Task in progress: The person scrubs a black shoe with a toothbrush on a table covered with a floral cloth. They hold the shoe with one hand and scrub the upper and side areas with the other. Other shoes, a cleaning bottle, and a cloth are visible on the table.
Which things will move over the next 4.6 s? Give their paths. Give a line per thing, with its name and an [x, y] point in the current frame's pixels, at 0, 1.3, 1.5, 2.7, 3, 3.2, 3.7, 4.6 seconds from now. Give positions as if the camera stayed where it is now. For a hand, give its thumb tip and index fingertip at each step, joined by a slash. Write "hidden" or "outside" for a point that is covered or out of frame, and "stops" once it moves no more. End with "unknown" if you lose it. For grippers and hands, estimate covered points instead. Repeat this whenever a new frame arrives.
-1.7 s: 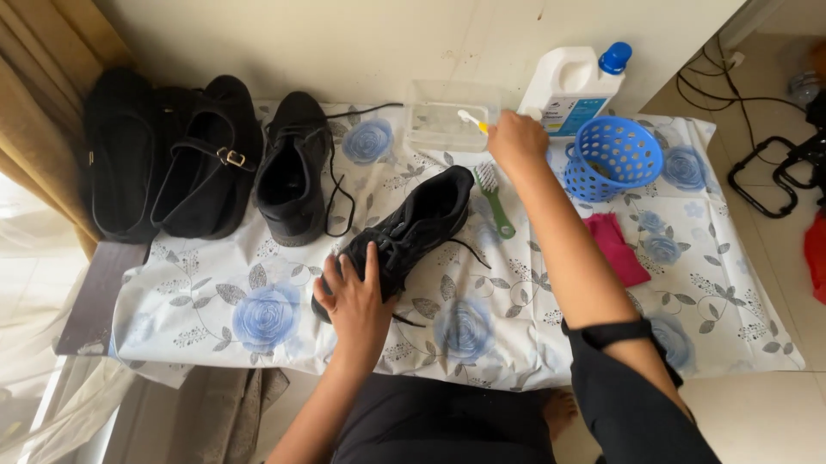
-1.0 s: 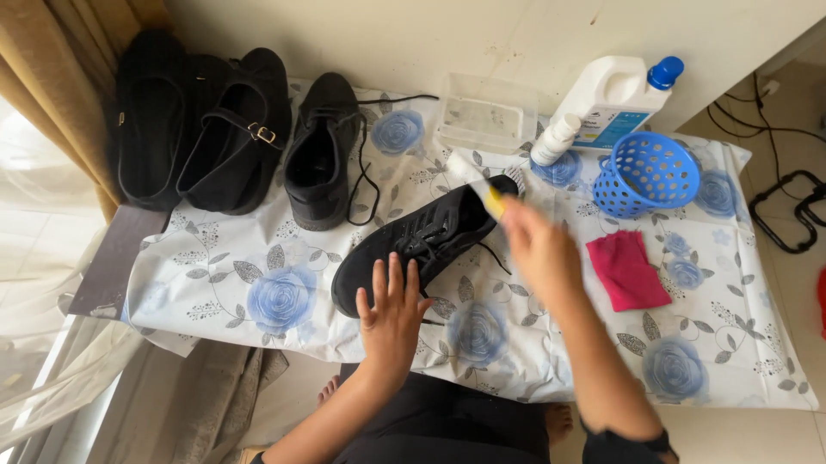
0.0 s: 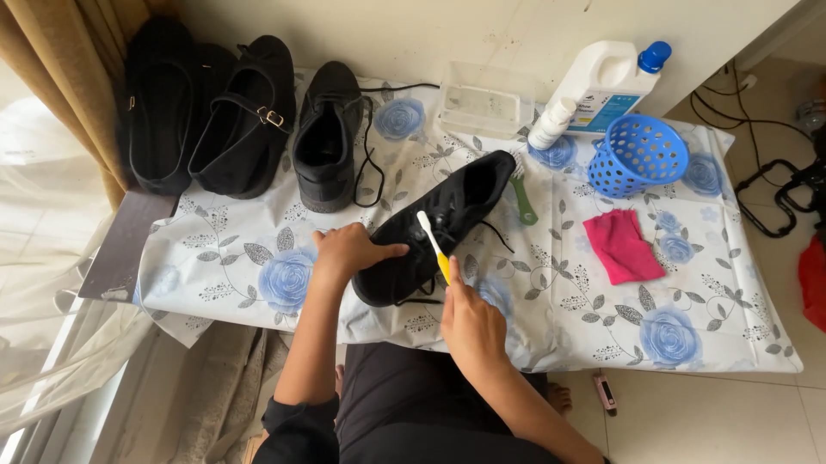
black lace-up sneaker: [434, 229] [431, 209] [432, 210] [459, 206] [457, 204] [460, 207] [457, 208] [444, 210]
yellow and white toothbrush: [436, 249] [440, 237] [440, 238] [468, 223] [468, 218] [460, 247] [461, 251] [465, 205]
left hand: [410, 252]/[368, 245] [399, 226]/[381, 246] [402, 226]/[383, 241] [449, 237]/[425, 245] [446, 236]/[420, 246] [447, 238]/[421, 247] [438, 232]/[413, 244] [421, 228]/[401, 247]
right hand: [451, 295]/[452, 262] [457, 264]/[458, 290] [457, 261]/[461, 290] [482, 251]/[467, 275] [479, 239]/[470, 267] [471, 269]/[463, 300] [474, 278]/[468, 306] [477, 232]/[474, 258]

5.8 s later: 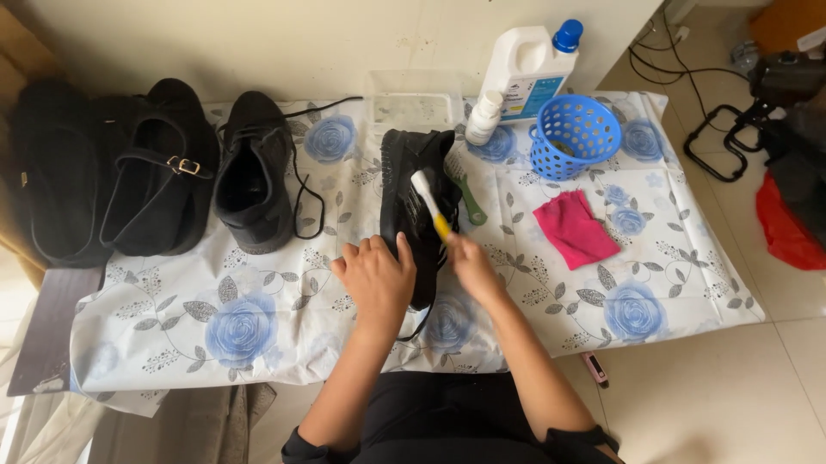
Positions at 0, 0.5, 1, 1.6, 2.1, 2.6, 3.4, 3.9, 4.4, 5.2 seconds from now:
yellow and white toothbrush: [435, 213] [431, 215] [448, 202] [423, 228] [430, 225] [440, 207] [427, 218] [436, 233] [436, 239] [427, 227]
left hand: [402, 236]/[388, 257] [385, 237]/[374, 260] [386, 237]/[375, 263] [380, 237]/[368, 269] [402, 236]/[384, 263] [396, 234]/[380, 263] [408, 230]/[391, 257] [408, 232]/[393, 262] [404, 234]/[387, 261] [385, 240]/[371, 265]
right hand: [458, 244]/[446, 263] [452, 238]/[452, 269] [467, 219]/[467, 245] [446, 244]/[452, 269] [450, 240]/[453, 265] [459, 226]/[458, 252] [448, 235]/[449, 260] [453, 247]/[463, 277] [452, 256]/[457, 285] [447, 247]/[443, 274]

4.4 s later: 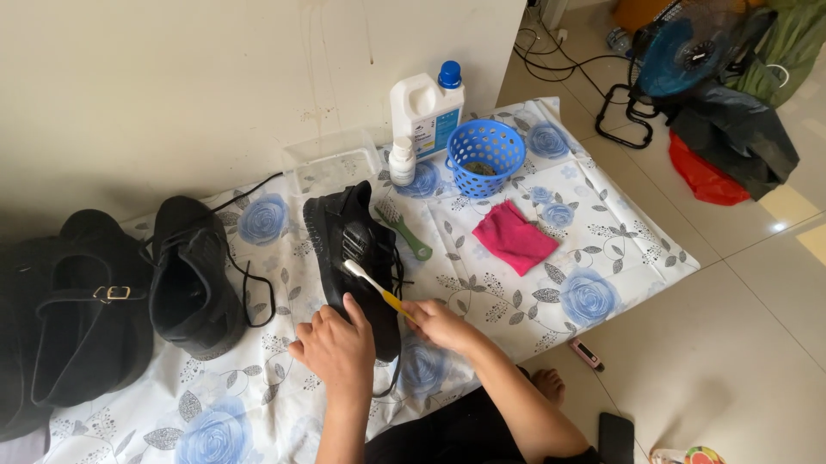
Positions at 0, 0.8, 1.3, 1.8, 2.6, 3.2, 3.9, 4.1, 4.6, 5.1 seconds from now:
black lace-up sneaker: [352, 264] [346, 269] [352, 272] [360, 265] [333, 278] [339, 274] [345, 274] [347, 274] [353, 273] [355, 269]
yellow and white toothbrush: [381, 291] [370, 281] [379, 289] [387, 300] [344, 299] [340, 266] [366, 291] [350, 259] [368, 275] [351, 259]
left hand: [347, 297]/[340, 328] [331, 308]/[326, 336] [338, 308]/[331, 331] [356, 300]/[345, 321] [310, 325]/[309, 350] [321, 319]/[316, 340] [330, 319]/[322, 340] [335, 315]/[325, 335] [348, 309]/[337, 329] [357, 304]/[343, 323]
right hand: [401, 303]/[414, 329] [394, 295]/[400, 321] [402, 305]/[410, 325] [414, 321]/[416, 355] [367, 309]/[384, 332] [361, 283]/[376, 299] [385, 308]/[401, 324] [367, 272]/[381, 288] [385, 290]/[392, 315] [369, 269]/[379, 294]

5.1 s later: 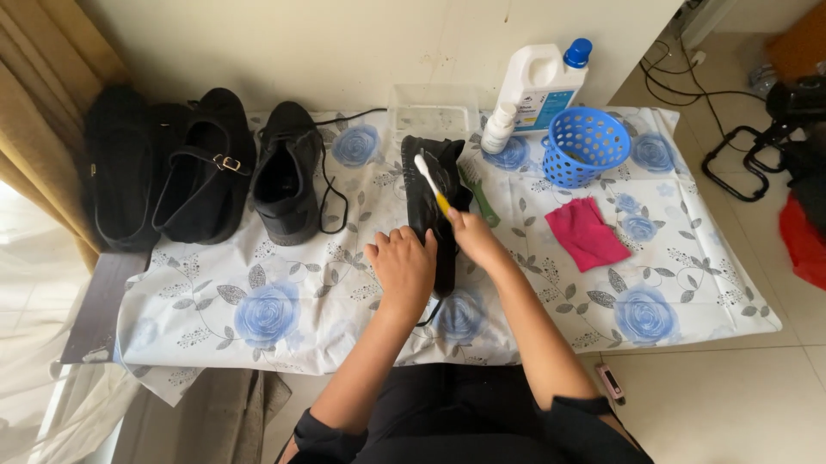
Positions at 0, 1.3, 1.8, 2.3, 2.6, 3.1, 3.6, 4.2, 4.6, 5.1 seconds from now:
black lace-up sneaker: [434, 206] [423, 228] [418, 221] [421, 225] [418, 225] [385, 207] [388, 216] [388, 216] [387, 210] [382, 213]
yellow and white toothbrush: [436, 193] [472, 215] [388, 279] [416, 241] [412, 235] [454, 228] [489, 231] [473, 182] [452, 120] [433, 116]
left hand: [430, 232]/[412, 246] [383, 241]/[372, 261] [348, 242]/[363, 262] [356, 248]/[372, 267] [348, 249]/[368, 266] [383, 256]/[365, 242] [438, 286]/[430, 284] [386, 248]/[370, 238] [402, 249]/[389, 233] [372, 235]/[359, 220]
right hand: [450, 206]/[449, 235] [480, 266]/[478, 223] [419, 317]/[396, 288] [436, 285]/[420, 248] [426, 270]/[416, 238] [463, 266]/[461, 239] [492, 265]/[494, 240] [484, 211]/[485, 192] [464, 140]/[463, 124] [451, 146]/[448, 125]

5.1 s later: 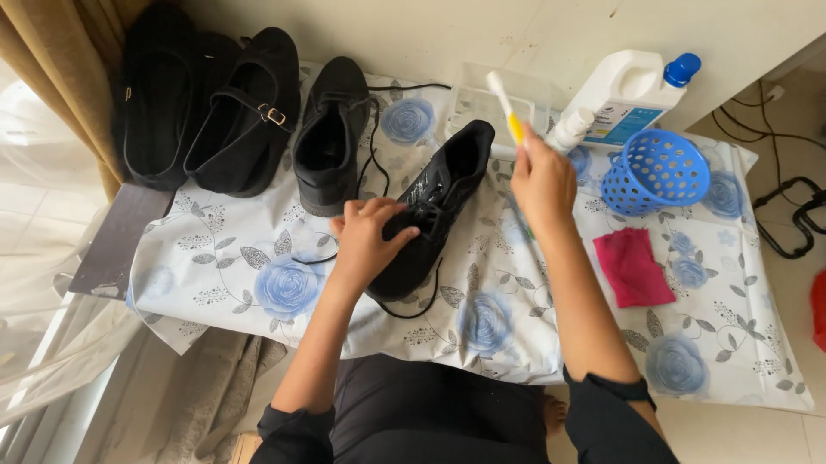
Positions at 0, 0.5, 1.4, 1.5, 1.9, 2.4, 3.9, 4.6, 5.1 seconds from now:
black lace-up sneaker: [431, 210] [426, 210] [463, 224] [474, 227] [474, 227] [481, 225] [434, 207] [435, 212] [435, 215]
yellow and white toothbrush: [510, 113] [449, 218] [490, 252] [516, 234] [511, 235] [495, 256] [518, 213] [458, 254] [447, 284]
left hand: [415, 232]/[403, 212] [422, 273]/[409, 264] [439, 260]/[401, 260] [446, 262]/[413, 261] [444, 262]/[417, 271] [459, 266]/[436, 274] [452, 249]/[436, 241] [415, 229]/[414, 234] [409, 234]/[411, 239]
right hand: [523, 152]/[524, 127] [468, 267]/[460, 228] [487, 308]/[498, 265] [506, 286]/[522, 244] [499, 286]/[515, 245] [487, 300]/[494, 263] [520, 262]/[527, 230] [463, 308]/[464, 265] [459, 336]/[454, 295]

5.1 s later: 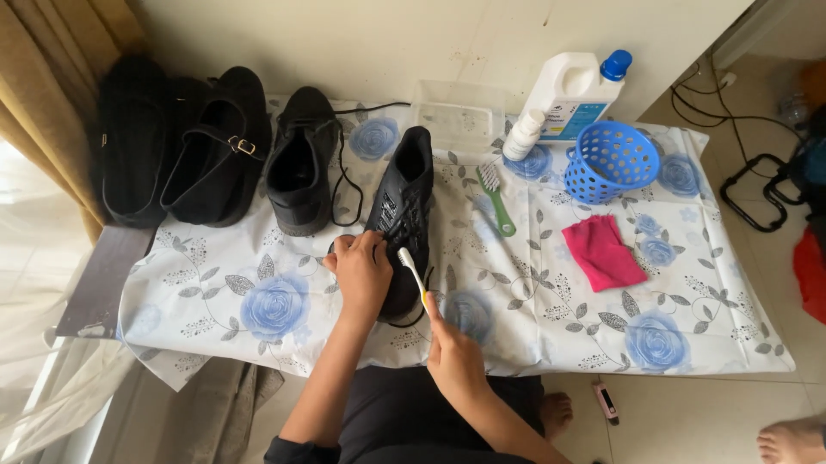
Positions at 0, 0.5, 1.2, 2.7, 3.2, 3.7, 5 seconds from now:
yellow and white toothbrush: [419, 285] [420, 248] [417, 246] [422, 245] [433, 248] [429, 231] [422, 241]
right hand: [437, 334]/[427, 295] [438, 301]/[428, 259] [437, 298]/[426, 255] [441, 290]/[428, 251] [450, 293]/[440, 259] [443, 281]/[432, 241] [437, 297]/[428, 250]

